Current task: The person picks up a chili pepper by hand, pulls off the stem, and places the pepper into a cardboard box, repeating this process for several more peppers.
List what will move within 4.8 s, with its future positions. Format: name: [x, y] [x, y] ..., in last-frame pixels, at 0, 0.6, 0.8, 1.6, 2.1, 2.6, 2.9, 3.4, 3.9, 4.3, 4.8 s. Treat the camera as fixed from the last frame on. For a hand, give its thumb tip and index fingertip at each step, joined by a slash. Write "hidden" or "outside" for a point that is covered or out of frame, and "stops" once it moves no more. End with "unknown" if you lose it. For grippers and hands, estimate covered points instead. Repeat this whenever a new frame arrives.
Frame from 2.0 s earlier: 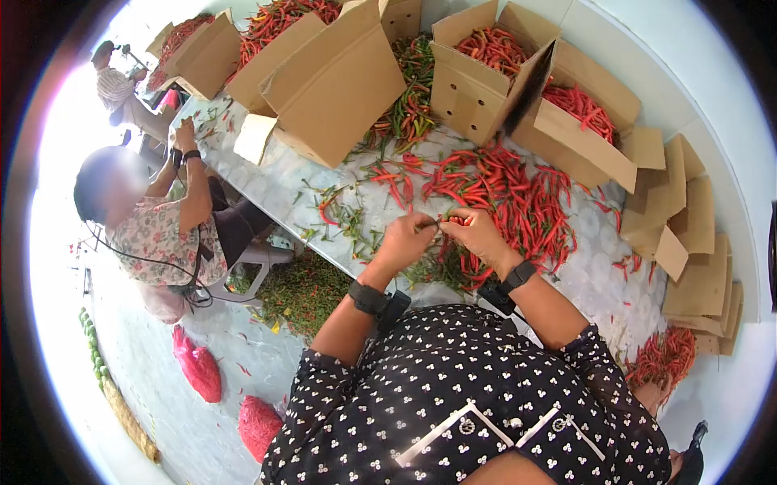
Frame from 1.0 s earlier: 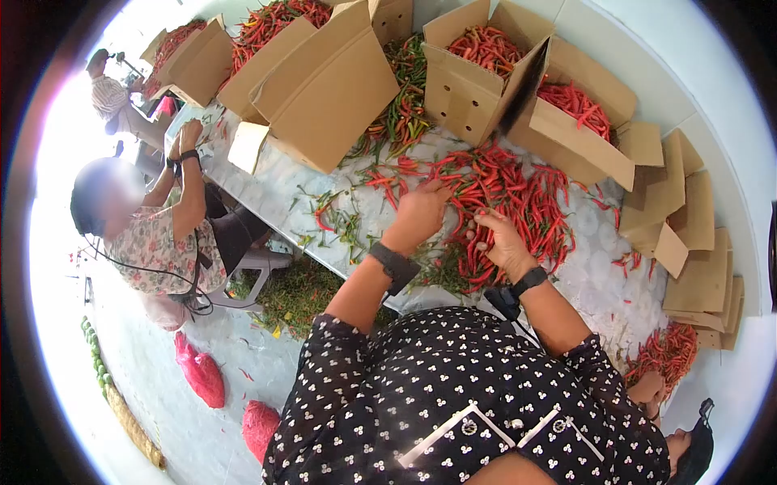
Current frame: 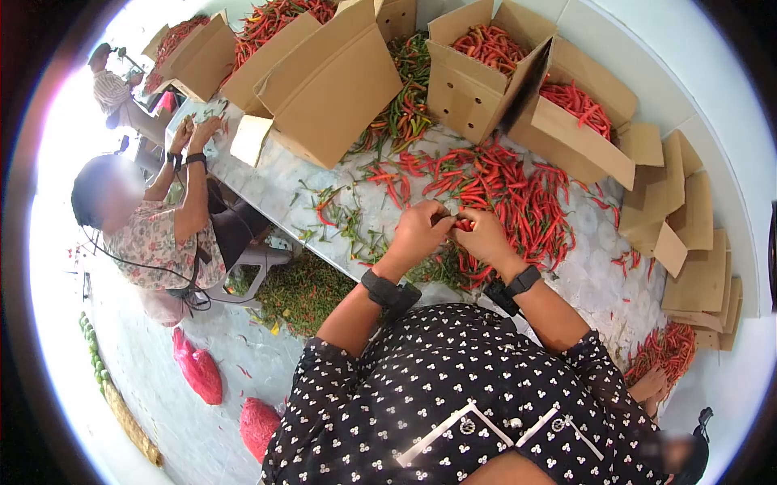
handful of red chili peppers: [465, 224] [471, 221] [483, 226] [469, 209] [528, 184] hidden hidden hidden hidden hidden hidden
handful of red chili peppers: hidden hidden hidden hidden hidden hidden hidden hidden hidden [445, 225] [472, 220]
left hand: [449, 219]/[445, 217] [423, 202]/[426, 213] [425, 210]/[414, 206] [444, 222]/[437, 208] [435, 227]/[430, 222] [429, 192]/[425, 183] [422, 200]/[418, 193] [422, 208]/[419, 208] [437, 225]/[434, 224] [433, 221]/[428, 225] [406, 213]/[390, 217]
right hand: [450, 231]/[453, 224] [461, 226]/[459, 225] [483, 212]/[476, 210] [452, 207]/[454, 205] [530, 161]/[527, 164] [600, 83]/[603, 78] [580, 115]/[582, 116] [543, 86]/[549, 83] [444, 217]/[444, 213] [443, 231]/[447, 226] [465, 205]/[459, 211]

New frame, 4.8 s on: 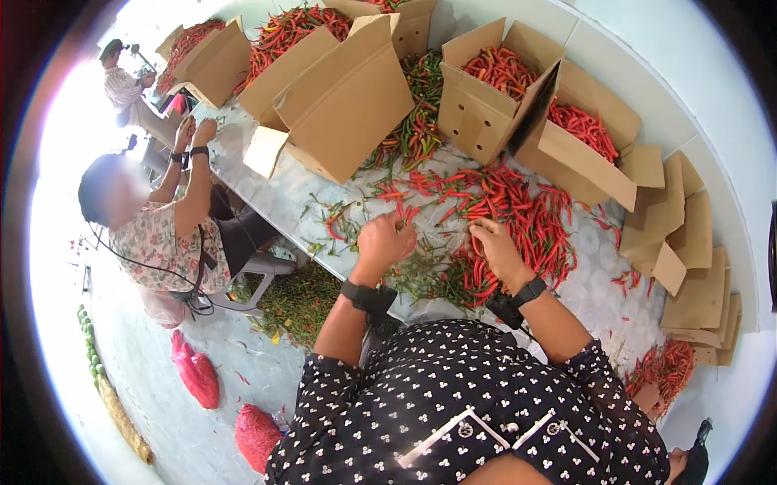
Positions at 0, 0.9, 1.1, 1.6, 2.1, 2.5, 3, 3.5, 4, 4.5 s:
handful of red chili peppers: [478, 240] [465, 244] [459, 242] [458, 242] [465, 250] [475, 245] [465, 242] stops
left hand: [415, 231]/[399, 235] [414, 224]/[407, 225] [433, 230]/[434, 237] [445, 240]/[439, 235] [420, 228]/[413, 239] [433, 217]/[424, 213] [448, 232]/[446, 234] [454, 238]/[447, 240] [430, 231]/[430, 245] [418, 246]/[408, 244]
right hand: [472, 225]/[466, 231] [454, 237]/[454, 241] [447, 230]/[444, 231] [447, 247]/[447, 248] [456, 243]/[456, 247] [470, 229]/[458, 232] [455, 232]/[454, 237] [456, 252]/[457, 250] [453, 248]/[449, 248] [453, 242]/[456, 244]

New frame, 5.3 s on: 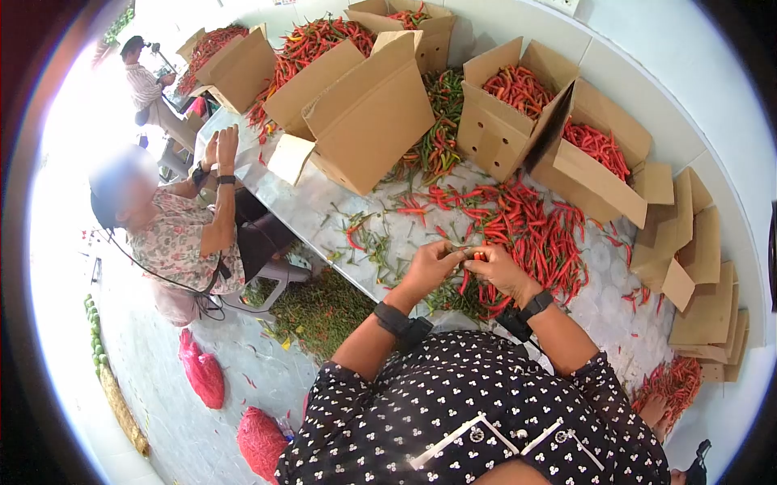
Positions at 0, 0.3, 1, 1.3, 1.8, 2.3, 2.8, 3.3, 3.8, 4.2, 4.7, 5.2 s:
handful of red chili peppers: [477, 258] [476, 264] [484, 258] [478, 259] [481, 266] [483, 265] [487, 247] [494, 243] [497, 253] [492, 251] [487, 251] [494, 250]
orange-red chili pepper: hidden hidden hidden [448, 246] [437, 251] [447, 254] [467, 247] [478, 248] hidden hidden hidden hidden
left hand: [460, 254]/[458, 259] [455, 250]/[454, 261] [408, 228]/[404, 217] [459, 250]/[458, 245] [458, 255]/[459, 256] [460, 257]/[458, 256] [465, 267]/[461, 261] [472, 266]/[465, 268] [445, 242]/[444, 238] [454, 244]/[452, 243] [464, 249]/[463, 249] [432, 217]/[415, 221]
right hand: [465, 264]/[458, 261] [465, 271]/[462, 273] [481, 249]/[473, 250] [471, 249]/[465, 252] [473, 258]/[466, 261] [474, 254]/[467, 257] [467, 252]/[467, 249] [483, 236]/[480, 238] [495, 235]/[493, 243] [481, 246]/[483, 246] [472, 254]/[473, 253] [485, 246]/[480, 247]

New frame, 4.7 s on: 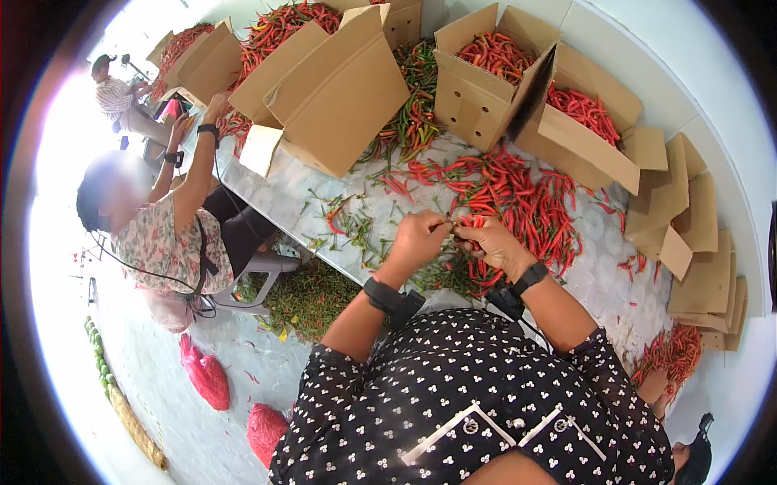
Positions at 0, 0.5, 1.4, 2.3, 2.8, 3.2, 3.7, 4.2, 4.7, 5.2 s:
handful of red chili peppers: [474, 226] [480, 224] [474, 218] [478, 217] [484, 221] [482, 213] [482, 217] [491, 212] [511, 226] [491, 224]
red chili pepper: hidden hidden hidden hidden hidden [441, 220] [437, 227] [443, 207] [468, 38] hidden
left hand: [448, 225]/[448, 226] [413, 194]/[395, 199] [449, 232]/[444, 232] [451, 230]/[450, 236] [433, 195]/[431, 187] [450, 229]/[437, 233] [442, 233]/[434, 231] [459, 210]/[451, 221] [467, 44]/[444, 30] [434, 210]/[427, 204]
right hand: [457, 229]/[459, 229] [470, 221]/[466, 222] [457, 221]/[457, 223] [462, 219]/[460, 218] [466, 223]/[475, 223] [466, 214]/[470, 217] [467, 215]/[472, 222] [474, 211]/[473, 216] [510, 207]/[507, 212] [480, 217]/[478, 220]

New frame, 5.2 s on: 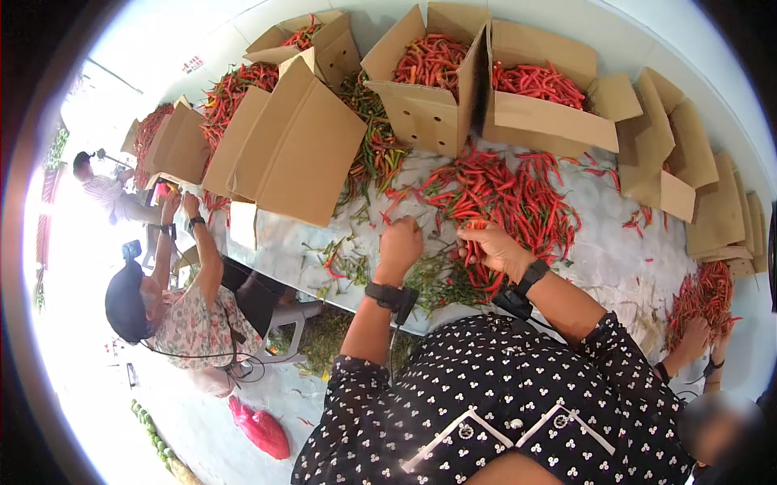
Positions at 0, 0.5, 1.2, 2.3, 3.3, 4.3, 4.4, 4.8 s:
handful of red chili peppers: [475, 232] [467, 236] [479, 233] [463, 227] [465, 234] [453, 237] [449, 236] [461, 243]
orange-red chili pepper: hidden hidden hidden hidden hidden [433, 235] [431, 238] [454, 259]
left hand: [420, 232]/[412, 228] [442, 236]/[442, 235] [420, 236]/[421, 246] [441, 246]/[431, 234] [407, 224]/[400, 228] [406, 228]/[413, 239] [407, 227]/[418, 236] [422, 236]/[422, 228]
right hand: [461, 228]/[461, 232] [451, 235]/[454, 239] [467, 236]/[463, 238] [446, 229]/[448, 233] [451, 235]/[454, 240] [445, 241]/[437, 234] [438, 248]/[431, 238] [448, 234]/[443, 236]

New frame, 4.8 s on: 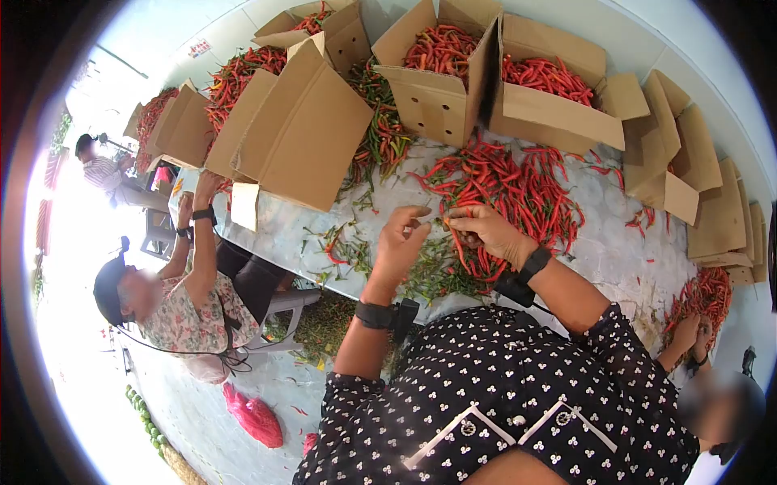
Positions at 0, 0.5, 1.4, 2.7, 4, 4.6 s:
handful of red chili peppers: [465, 230] [462, 231] [486, 206] [453, 238] [467, 228] [472, 230]
orange-red chili pepper: [458, 246] [464, 243] [465, 224] hidden hidden hidden
left hand: [426, 222]/[426, 214] [438, 230]/[437, 228] [423, 193]/[428, 181] [432, 227]/[437, 239] [447, 234]/[442, 228] [437, 227]/[438, 240]
right hand: [452, 220]/[447, 223] [448, 229]/[446, 235] [473, 204]/[475, 206] [448, 255]/[442, 249] [458, 233]/[463, 232] [459, 241]/[463, 244]

